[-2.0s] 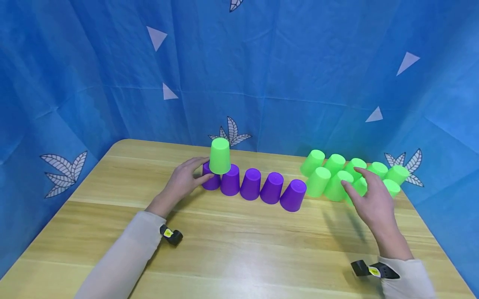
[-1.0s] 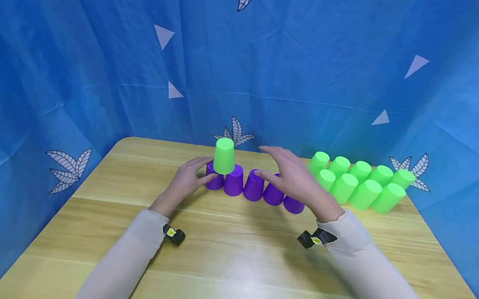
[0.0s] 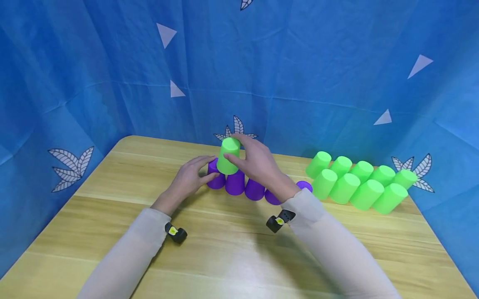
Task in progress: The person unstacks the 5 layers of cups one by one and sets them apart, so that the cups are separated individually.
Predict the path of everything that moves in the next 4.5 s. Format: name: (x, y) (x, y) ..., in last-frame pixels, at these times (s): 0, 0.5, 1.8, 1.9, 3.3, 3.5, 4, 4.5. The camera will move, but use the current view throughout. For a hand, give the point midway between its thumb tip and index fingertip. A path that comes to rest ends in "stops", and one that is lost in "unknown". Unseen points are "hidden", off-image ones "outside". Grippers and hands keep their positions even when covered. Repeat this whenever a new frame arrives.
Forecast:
green plastic cup: (228, 156) (262, 162) (435, 188) (440, 190) (413, 202) (413, 202) (420, 199) (420, 199)
right hand: (230, 145) (267, 151) (452, 180) (456, 181) (423, 193) (423, 194) (415, 185) (370, 175)

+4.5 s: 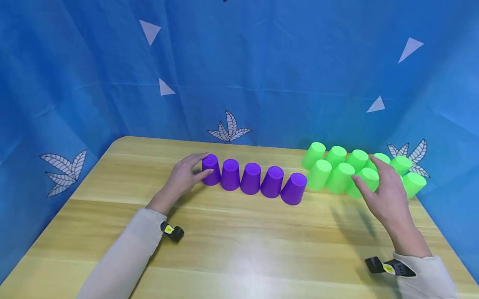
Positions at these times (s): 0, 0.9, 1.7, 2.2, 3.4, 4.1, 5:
purple plastic cup: (293, 189) (294, 188) (323, 192) (375, 198) (427, 208) stops
right hand: (363, 165) (298, 177) (323, 179) (379, 184) (439, 196) (428, 178) (308, 176)

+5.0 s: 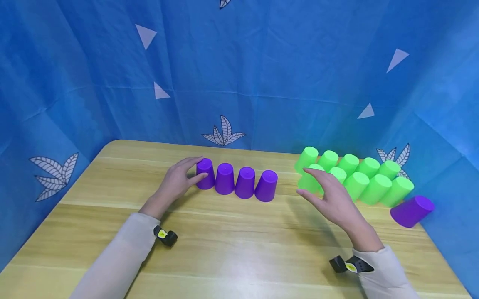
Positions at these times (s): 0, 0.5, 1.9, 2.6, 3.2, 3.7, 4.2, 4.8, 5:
purple plastic cup: (266, 186) (265, 186) (323, 195) (369, 203) (384, 205) (388, 209) (387, 209) (393, 213) (393, 213)
right hand: (302, 179) (269, 177) (328, 183) (373, 189) (391, 193) (396, 195) (398, 197) (388, 186) (368, 181)

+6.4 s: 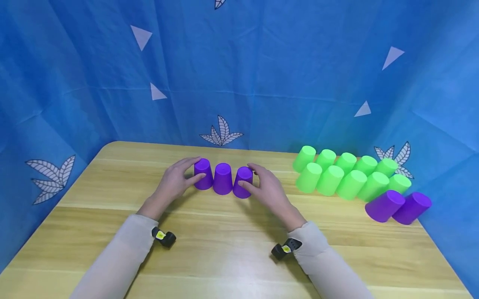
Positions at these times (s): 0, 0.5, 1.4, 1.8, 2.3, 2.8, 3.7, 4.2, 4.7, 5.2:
purple plastic cup: (242, 182) (243, 185) (300, 196) (337, 201) (362, 205) (367, 209) (366, 221) stops
right hand: (246, 172) (245, 175) (303, 183) (339, 187) (364, 190) (367, 191) (333, 181) (274, 178) (239, 168) (224, 169)

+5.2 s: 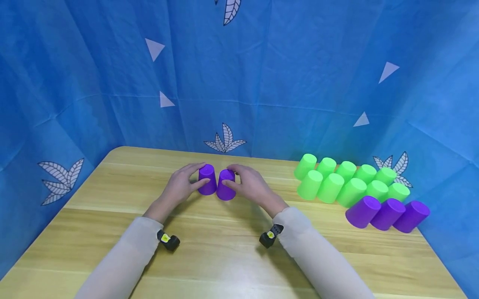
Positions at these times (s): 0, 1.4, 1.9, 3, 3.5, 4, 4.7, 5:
purple plastic cup: (226, 184) (307, 198) (330, 200) (338, 205) stops
purple plastic cup: (207, 179) (207, 179) (207, 179) (207, 178) (213, 180) (243, 182) (293, 192) (310, 197)
right hand: (227, 174) (313, 186) (333, 188) (345, 193) stops

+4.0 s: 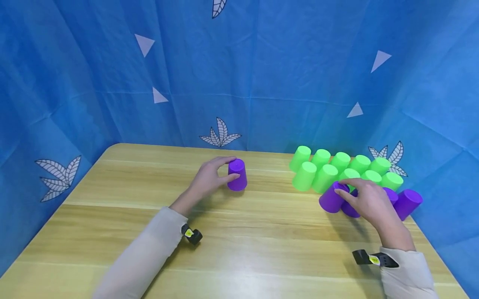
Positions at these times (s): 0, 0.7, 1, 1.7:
purple plastic cup: (237, 175) (286, 184) (303, 189) (314, 194)
left hand: (239, 166) (291, 175) (308, 181) (320, 186)

